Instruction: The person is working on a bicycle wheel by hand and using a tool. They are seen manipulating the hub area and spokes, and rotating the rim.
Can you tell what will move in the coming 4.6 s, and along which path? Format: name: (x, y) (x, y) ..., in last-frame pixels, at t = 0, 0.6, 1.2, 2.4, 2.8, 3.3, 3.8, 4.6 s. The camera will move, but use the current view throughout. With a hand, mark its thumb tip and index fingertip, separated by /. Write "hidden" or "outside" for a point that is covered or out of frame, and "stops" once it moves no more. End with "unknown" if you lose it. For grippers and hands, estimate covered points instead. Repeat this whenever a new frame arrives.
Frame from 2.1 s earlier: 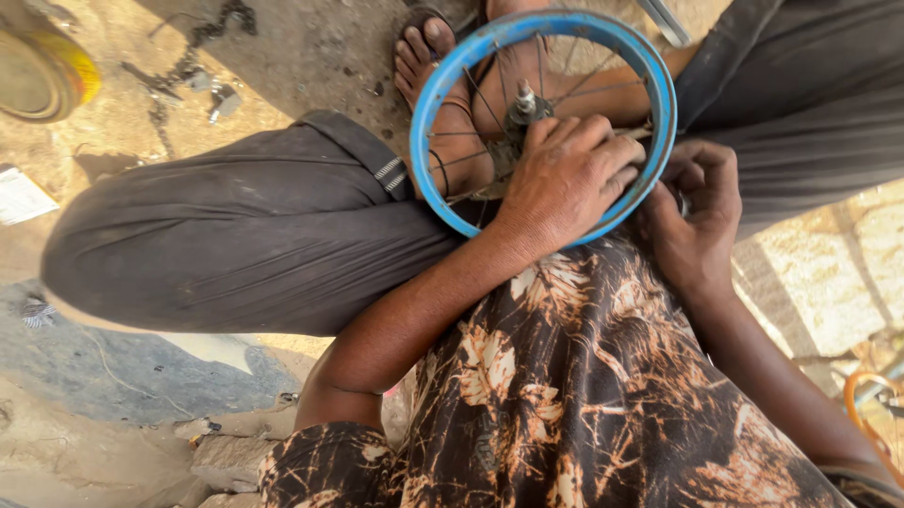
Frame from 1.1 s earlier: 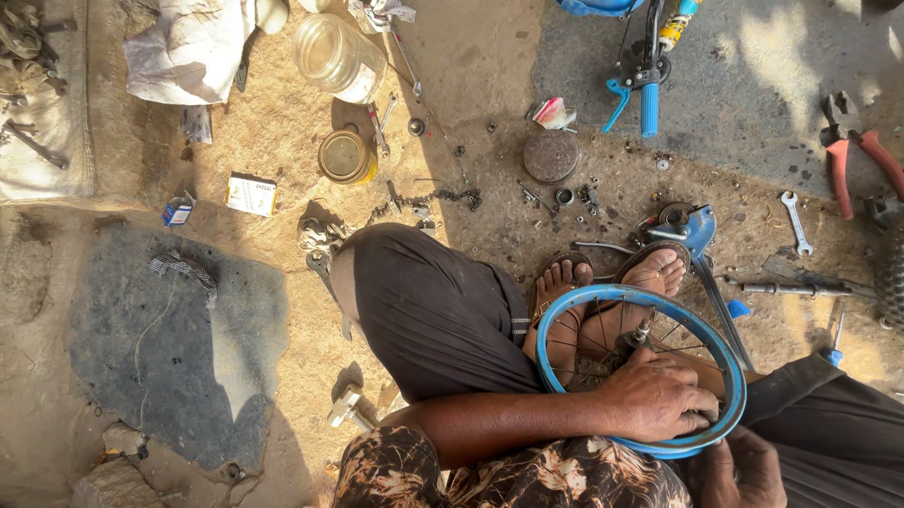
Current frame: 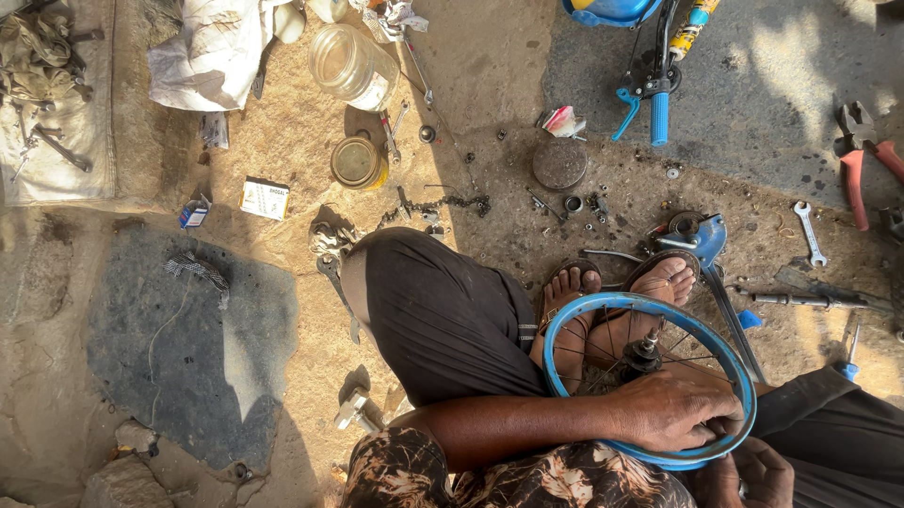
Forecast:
small blue spoked bicycle wheel: (650, 381) (650, 378) (649, 378) (650, 380) (651, 380) (652, 381) (651, 380) (649, 356)
round metal spoke wrench: (743, 488) (744, 488) hidden (740, 489) hidden hidden hidden (748, 469)
left hand: (716, 440)/(725, 423) (720, 441)/(731, 425) (720, 442)/(728, 427) (716, 446)/(732, 428) (715, 444)/(738, 423) (717, 441)/(743, 421) (718, 443)/(737, 422) (736, 403)/(728, 355)
right hand: (723, 443)/(746, 444) (721, 445)/(736, 446) (725, 440)/(730, 447) (720, 444)/(743, 443) (723, 444)/(736, 442) (723, 441)/(731, 448) (724, 445)/(725, 448) (772, 441)/(783, 438)

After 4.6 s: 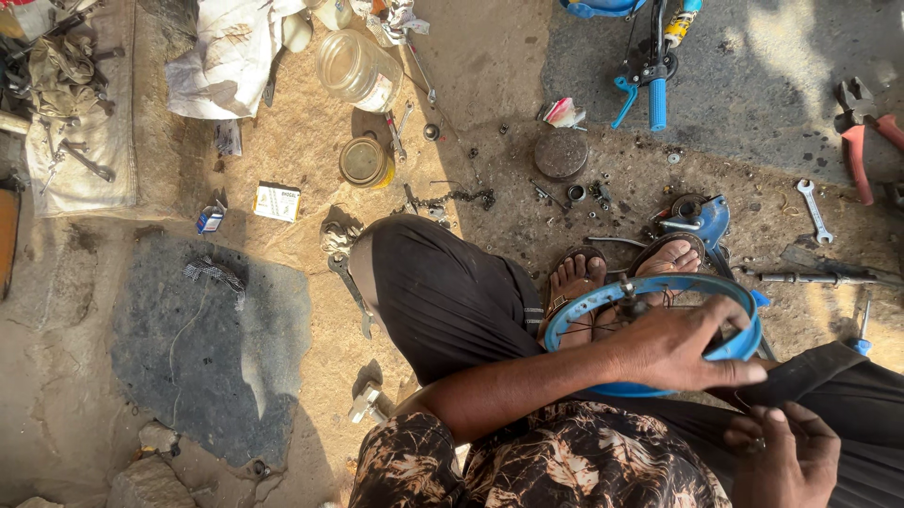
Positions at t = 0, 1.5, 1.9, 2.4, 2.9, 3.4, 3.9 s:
small blue spoked bicycle wheel: (651, 332) (665, 280) (693, 271) (682, 238) (677, 243) stops
round metal spoke wrench: (756, 443) (716, 284) (826, 323) (657, 223) (643, 213) (639, 216) (658, 220)
left hand: (737, 372)/(729, 327) (637, 332)/(670, 288) (656, 274)/(656, 251) (624, 188)/(634, 195) (619, 193)/(619, 206) (623, 197)/(624, 213) (625, 201)/(629, 212)
right hand: (778, 413)/(790, 411) (725, 282)/(729, 271) (802, 334)/(829, 303) (642, 233)/(675, 206) (648, 229)/(657, 197) (638, 221)/(652, 214) (640, 226)/(670, 218)

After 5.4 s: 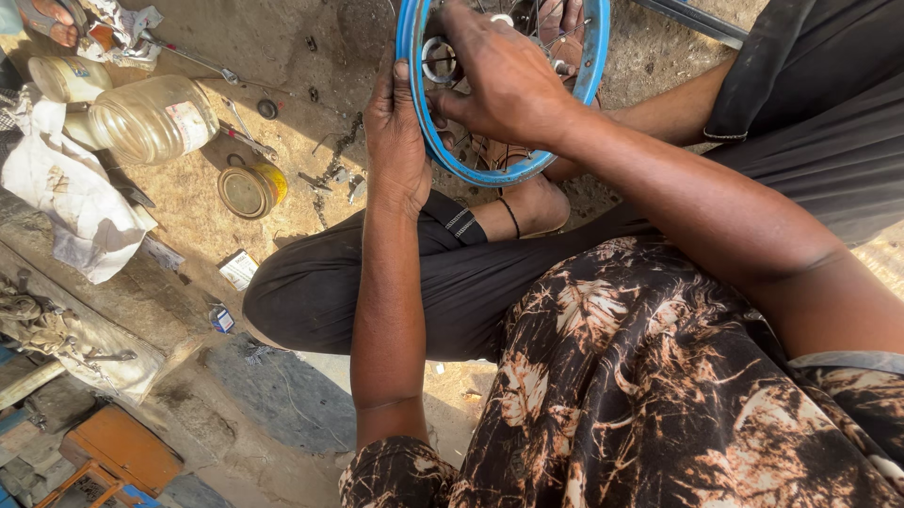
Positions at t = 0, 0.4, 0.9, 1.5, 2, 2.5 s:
small blue spoked bicycle wheel: (503, 59) (512, 60) (516, 61) (511, 62) (514, 67) (502, 98)
round metal spoke wrench: (441, 59) (447, 63) (454, 64) (449, 51) (452, 71) (438, 144)
left hand: (403, 63)/(418, 38) (413, 67)/(424, 42) (412, 64)/(420, 35) (408, 66)/(420, 40) (416, 71)/(423, 41) (409, 56)/(441, 35)
right hand: (439, 86)/(447, 31) (449, 72)/(451, 20) (458, 74)/(456, 11) (455, 93)/(458, 39) (449, 88)/(454, 40) (456, 153)/(451, 130)

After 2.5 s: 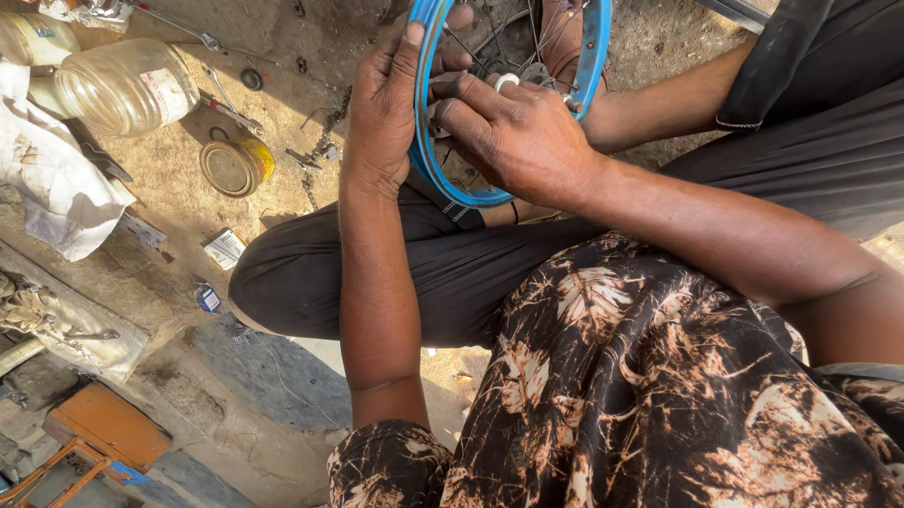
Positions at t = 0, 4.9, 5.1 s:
left hand: (411, 28)/(446, 6) (467, 39)/(468, 50) (531, 26)/(529, 43)
right hand: (458, 135)/(454, 110) (531, 126)/(519, 102) (559, 105)/(558, 81)

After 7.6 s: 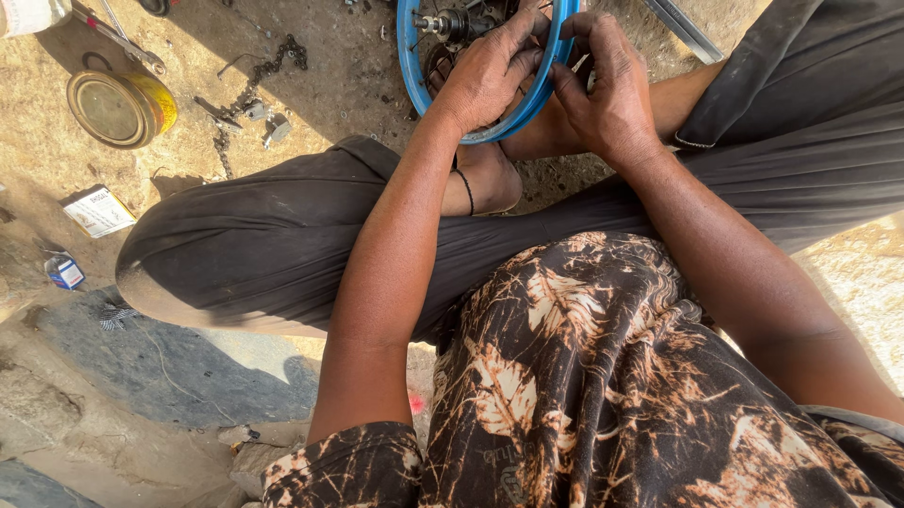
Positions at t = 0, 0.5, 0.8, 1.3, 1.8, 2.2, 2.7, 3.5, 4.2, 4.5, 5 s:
small blue spoked bicycle wheel: (486, 28) (484, 32) (484, 36) (485, 40) (485, 47) (482, 48) (482, 51) (470, 47) (446, 49) (470, 41) (468, 37)
left hand: (536, 54)/(548, 5) (538, 55)/(555, 19) (533, 60)/(545, 17) (533, 61)/(539, 16) (538, 60)/(542, 48) (537, 60)/(540, 52) (532, 52)/(534, 52) (504, 35)/(504, 39) (436, 8)/(446, 39) (431, 11)/(429, 8) (384, 6)/(393, 16)
right hand: (552, 62)/(566, 47) (556, 63)/(568, 48) (558, 66)/(566, 49) (559, 65)/(569, 48) (561, 70)/(569, 52) (563, 67)/(570, 53) (572, 54)/(571, 57) (564, 53)/(563, 60) (579, 54)/(573, 72) (592, 41)/(577, 73) (525, 60)/(531, 89)

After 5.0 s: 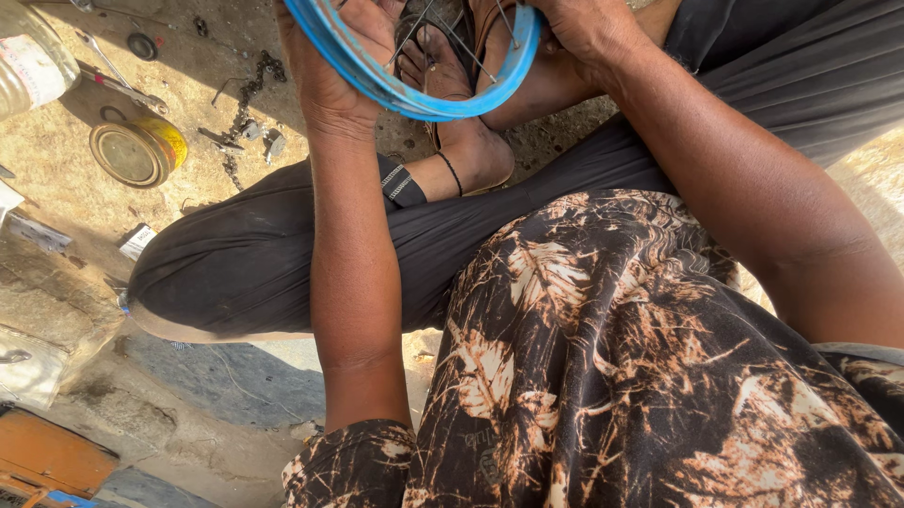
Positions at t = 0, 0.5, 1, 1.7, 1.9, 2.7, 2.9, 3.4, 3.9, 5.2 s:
small blue spoked bicycle wheel: (415, 14) (412, 18) (398, 60) (473, 78) (481, 68) (454, 145) (482, 107) outside outside (317, 34)
left hand: (319, 3)/(331, 10) (330, 22)/outside (334, 144)/(318, 118) (427, 208)/(423, 160) (322, 230)/(358, 178) (296, 189)/(334, 211) (316, 149)/(355, 190) outside outside (252, 105)/(269, 71)
right hand: (485, 24)/(498, 54) (482, 26)/(501, 49) outside outside outside unknown

